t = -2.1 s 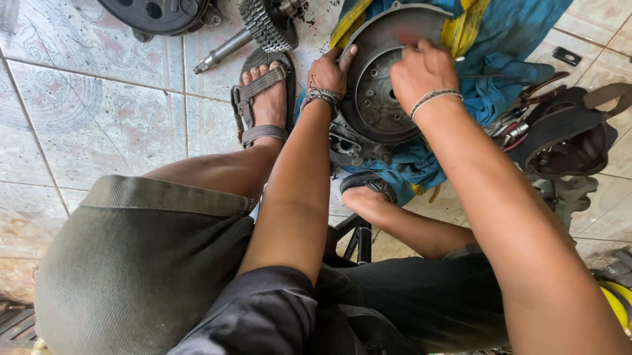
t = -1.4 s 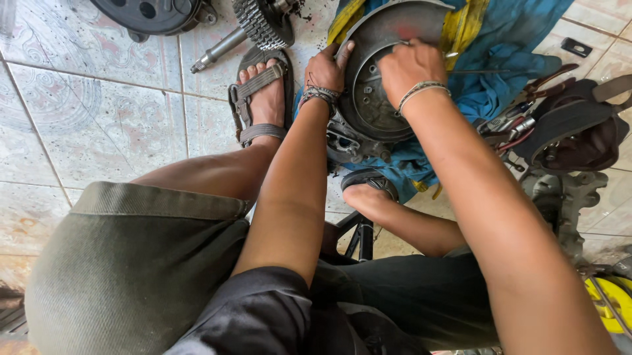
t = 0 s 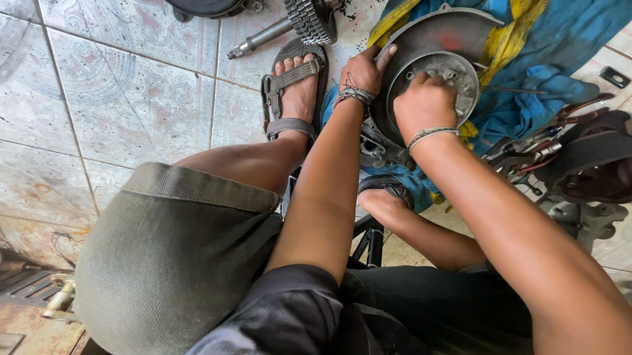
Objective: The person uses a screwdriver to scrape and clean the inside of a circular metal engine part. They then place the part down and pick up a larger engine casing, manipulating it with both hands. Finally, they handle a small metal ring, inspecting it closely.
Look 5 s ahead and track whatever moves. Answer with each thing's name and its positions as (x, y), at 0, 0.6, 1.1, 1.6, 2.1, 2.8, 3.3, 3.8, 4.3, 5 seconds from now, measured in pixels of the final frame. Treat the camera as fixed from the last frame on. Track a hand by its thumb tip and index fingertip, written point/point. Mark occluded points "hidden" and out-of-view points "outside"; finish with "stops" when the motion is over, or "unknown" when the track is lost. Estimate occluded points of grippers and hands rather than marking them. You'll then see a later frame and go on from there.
metal screwdriver: (444, 79) (411, 114) (404, 121) (410, 117) (412, 117) (434, 107) (452, 69) (473, 62) (445, 65) (448, 82)
right hand: (414, 100)/(416, 102) (394, 113)/(398, 99) (391, 117)/(396, 103) (405, 128)/(401, 123) (406, 130)/(403, 105) (427, 112)/(421, 102) (432, 86)/(437, 76) (437, 65)/(437, 71) (418, 69)/(421, 73) (426, 89)/(428, 94)

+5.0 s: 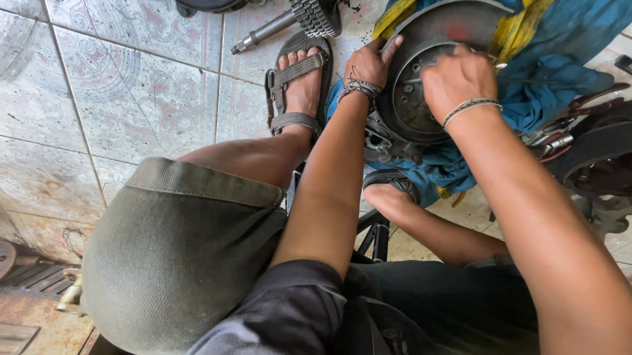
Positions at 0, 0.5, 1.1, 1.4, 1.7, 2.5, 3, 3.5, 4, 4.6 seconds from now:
metal screwdriver: (456, 74) (459, 102) (456, 72) (462, 98) (468, 69) (469, 77) (460, 73) (447, 118) (459, 115) (439, 131)
right hand: (433, 81)/(435, 86) (440, 104)/(439, 109) (427, 84)/(435, 93) (442, 100)/(445, 108) (441, 82)/(437, 81) (441, 85)/(437, 90) (441, 80)/(439, 79) (422, 116)/(419, 121) (440, 114)/(440, 121) (431, 129)/(422, 121)

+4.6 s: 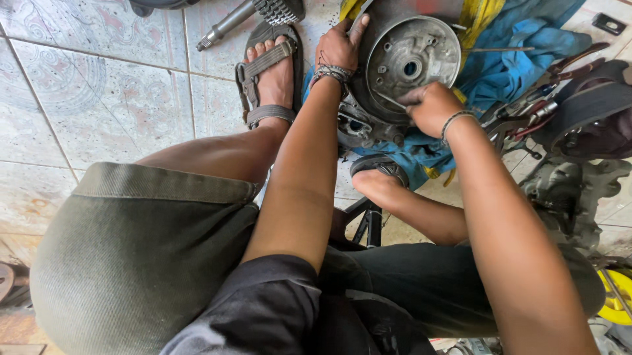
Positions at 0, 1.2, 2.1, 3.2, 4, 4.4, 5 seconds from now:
metal screwdriver: (415, 109) (439, 60) (429, 69) (423, 111) (441, 62) (435, 76) (425, 100)
right hand: (407, 109)/(398, 101) (405, 76)/(407, 66) (394, 84)/(394, 78) (406, 105)/(393, 93) (404, 75)/(401, 76) (399, 82)/(396, 85) (404, 96)/(387, 89)

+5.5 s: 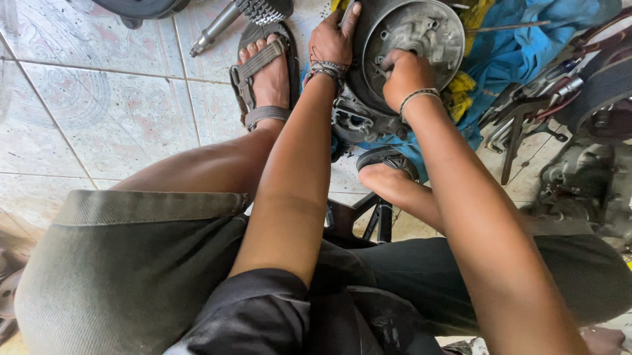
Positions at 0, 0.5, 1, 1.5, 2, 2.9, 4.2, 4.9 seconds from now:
metal screwdriver: (410, 89) (477, 77) (469, 98) (450, 118) (454, 116) (458, 112) (459, 36) (446, 49)
left hand: (358, 7)/(353, 23) (357, 6)/(353, 8) (359, 6)/(352, 11) (356, 5)/(352, 16) (356, 5)/(351, 16) (355, 6)/(351, 18) (356, 9)/(353, 12) (359, 10)/(355, 15)
right hand: (394, 73)/(382, 70) (439, 74)/(425, 71) (447, 99)/(424, 86) (426, 107)/(413, 97) (432, 106)/(418, 91) (429, 108)/(412, 89) (404, 67)/(403, 65) (397, 73)/(397, 76)

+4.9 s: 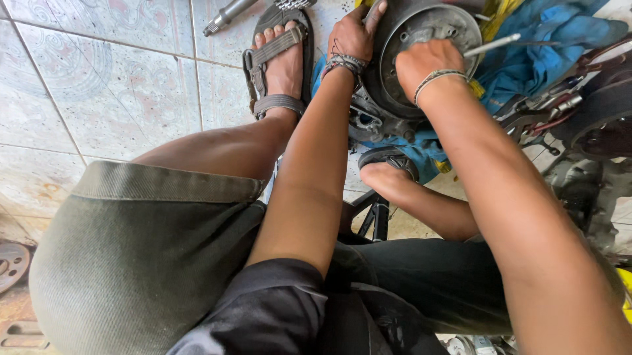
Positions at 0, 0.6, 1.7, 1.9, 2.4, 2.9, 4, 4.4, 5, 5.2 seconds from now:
metal screwdriver: (466, 54) (456, 110) (455, 113) (474, 111) (453, 129) (454, 124) (472, 125) (445, 133) (446, 135) (455, 134)
left hand: (384, 6)/(377, 11) (385, 5)/(374, 11) (385, 7)/(375, 17) (385, 8)/(376, 15) (382, 6)/(375, 13) (382, 7)/(373, 17) (382, 6)/(373, 17) (382, 6)/(373, 7) (384, 3)/(372, 23) (384, 5)/(374, 18)
right hand: (414, 73)/(413, 77) (423, 93)/(413, 96) (415, 88)/(410, 82) (434, 97)/(416, 82) (429, 102)/(422, 94) (430, 99)/(425, 90) (427, 107)/(420, 108) (406, 106)/(403, 106) (407, 109)/(406, 108) (409, 111)/(409, 110)

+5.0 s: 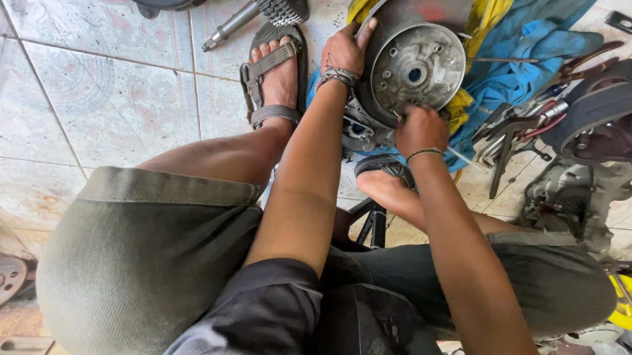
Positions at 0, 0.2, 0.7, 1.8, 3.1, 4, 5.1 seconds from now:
metal screwdriver: (439, 143) (447, 141) (436, 142) (438, 144) (434, 136) (462, 65) (445, 123)
right hand: (400, 119)/(400, 118) (403, 121)/(403, 120) (397, 118)/(398, 122) (401, 120)/(399, 121) (411, 105)/(411, 103) (414, 83)/(403, 83) (407, 104)/(398, 98)

